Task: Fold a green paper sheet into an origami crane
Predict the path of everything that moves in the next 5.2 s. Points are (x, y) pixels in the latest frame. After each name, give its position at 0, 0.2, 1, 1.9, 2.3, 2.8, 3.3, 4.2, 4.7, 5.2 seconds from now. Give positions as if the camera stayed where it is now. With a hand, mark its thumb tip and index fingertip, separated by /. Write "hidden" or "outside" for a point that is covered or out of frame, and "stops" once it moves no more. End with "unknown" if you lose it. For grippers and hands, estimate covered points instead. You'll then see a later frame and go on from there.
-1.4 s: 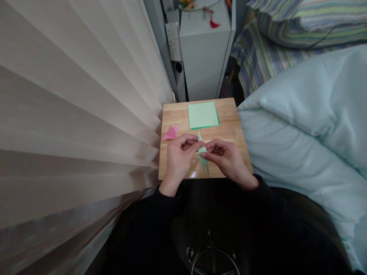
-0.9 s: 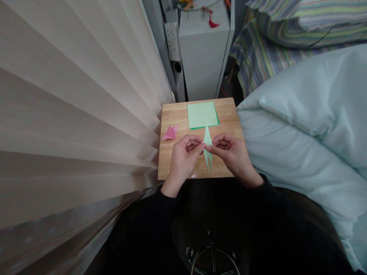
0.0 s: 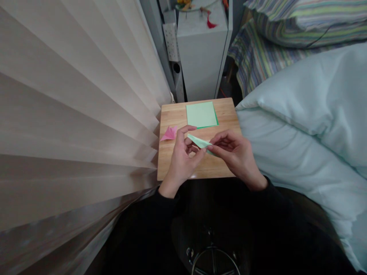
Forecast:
light green origami crane: (201, 143) (202, 150) (210, 158) (216, 145) (215, 147) (210, 154) (210, 154) (215, 165) (210, 155) (207, 154)
left hand: (208, 149)/(197, 131) (208, 154)/(205, 147) (209, 159)/(202, 157) (214, 153)/(210, 152) (209, 152)/(206, 154) (204, 155)/(206, 157) (208, 156)/(209, 151) (219, 161)/(218, 159) (215, 148)/(215, 153) (216, 149)/(214, 149)
right hand: (206, 148)/(212, 144) (207, 152)/(211, 152) (212, 159)/(220, 156) (210, 151)/(217, 146) (209, 151)/(214, 147) (211, 155)/(214, 157) (211, 153)/(220, 148) (215, 157)/(219, 146) (210, 150)/(216, 146) (211, 142)/(215, 146)

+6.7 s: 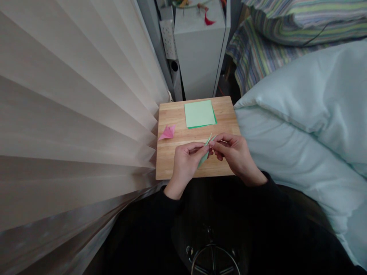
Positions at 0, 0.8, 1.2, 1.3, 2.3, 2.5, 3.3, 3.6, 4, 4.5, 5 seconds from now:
light green origami crane: (206, 150) (206, 155) (210, 155) (208, 156) (210, 150) (212, 155) (202, 153) (204, 151) (206, 145) stops
left hand: (211, 146)/(211, 148) (214, 148)/(214, 151) (216, 151)/(215, 153) (215, 150)/(213, 152) (216, 151)/(210, 148) (214, 156)/(211, 154) (204, 154)/(208, 144) (205, 149)/(208, 147) (215, 153)/(208, 145) (208, 146)/(208, 144) (207, 143)/(206, 142)
right hand: (206, 143)/(212, 146) (206, 146)/(211, 148) (213, 136)/(220, 145) (215, 134)/(220, 141) (208, 144)/(218, 150) (222, 133)/(227, 135) (205, 151)/(203, 152) (207, 146)/(208, 150) (207, 144)/(209, 149) (208, 140)/(210, 145) (207, 144)/(210, 143)

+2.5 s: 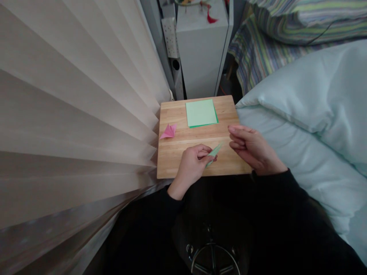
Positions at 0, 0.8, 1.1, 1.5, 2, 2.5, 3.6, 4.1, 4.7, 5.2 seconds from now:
light green origami crane: (213, 154) (203, 152) (205, 150) (207, 144) (210, 143) (209, 145) (209, 146) (210, 148) (207, 137) (211, 143)
left hand: (216, 155)/(213, 153) (206, 153)/(210, 143) (206, 148)/(210, 146) (216, 152)/(210, 144) (210, 145)/(210, 143) (209, 142)/(208, 141) (207, 139)/(209, 145) (209, 141)/(207, 148) (209, 142)/(212, 142) (209, 141)/(211, 144)
right hand: (224, 132)/(229, 134) (206, 150)/(204, 151) (209, 145)/(209, 149) (208, 143)/(210, 148) (210, 139)/(212, 144) (209, 142)/(211, 142) (208, 144)/(211, 144) (205, 146)/(211, 143) (209, 141)/(210, 145) (208, 143)/(217, 138)

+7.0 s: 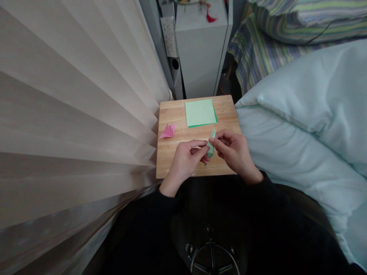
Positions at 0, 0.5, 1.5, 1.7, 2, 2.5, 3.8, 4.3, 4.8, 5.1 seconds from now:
light green origami crane: (211, 146) (201, 141) (208, 150) (204, 145) (201, 140) (209, 138) (203, 143) (208, 143) (206, 141) (205, 141)
left hand: (212, 146)/(213, 148) (205, 140)/(198, 136) (209, 143)/(202, 143) (205, 140)/(196, 139) (199, 136)/(195, 129) (206, 142)/(200, 141) (211, 144)/(205, 140) (209, 143)/(207, 141) (208, 142)/(202, 140) (209, 141)/(201, 141)
right hand: (207, 138)/(213, 144) (206, 147)/(202, 151) (210, 144)/(205, 145) (206, 145)/(205, 138) (200, 148)/(209, 145) (209, 140)/(219, 130) (208, 143)/(209, 143) (208, 145)/(212, 144) (205, 143)/(213, 138) (203, 144)/(211, 140)

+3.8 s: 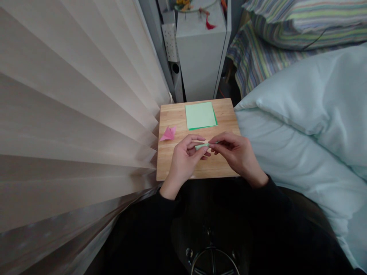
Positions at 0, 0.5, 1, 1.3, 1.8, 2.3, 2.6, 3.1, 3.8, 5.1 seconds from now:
light green origami crane: (204, 145) (208, 146) (207, 143) (206, 143) (211, 144) (206, 138) (205, 142) (207, 143) (204, 150) (199, 151)
left hand: (211, 147)/(205, 142) (209, 145)/(207, 144) (208, 144)/(203, 142) (209, 143)/(202, 143) (209, 146)/(209, 145) (206, 141)/(201, 144) (206, 143)/(200, 144) (209, 148)/(205, 142) (209, 149)/(203, 148) (202, 143)/(201, 146)
right hand: (209, 145)/(209, 146) (209, 148)/(213, 146) (205, 146)/(214, 141) (204, 146)/(211, 143) (210, 142)/(218, 133) (207, 145)/(211, 142) (210, 142)/(210, 142) (206, 146)/(209, 145) (202, 151)/(207, 149) (208, 148)/(210, 150)

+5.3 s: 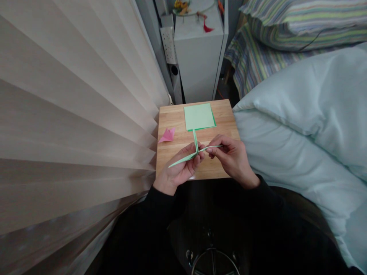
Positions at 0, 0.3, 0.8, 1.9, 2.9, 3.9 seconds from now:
light green origami crane: (197, 152) (196, 152) (199, 147) (199, 146) (202, 159) (200, 169)
left hand: (199, 143)/(198, 147) (198, 143)/(197, 147) (198, 140)/(197, 142) (203, 147)/(200, 147) (210, 151)/(209, 156) (210, 158)/(206, 163)
right hand: (204, 148)/(208, 152) (204, 147)/(208, 152) (203, 147)/(205, 150) (202, 148)/(204, 157) (208, 145)/(203, 141) (205, 158)/(211, 149)

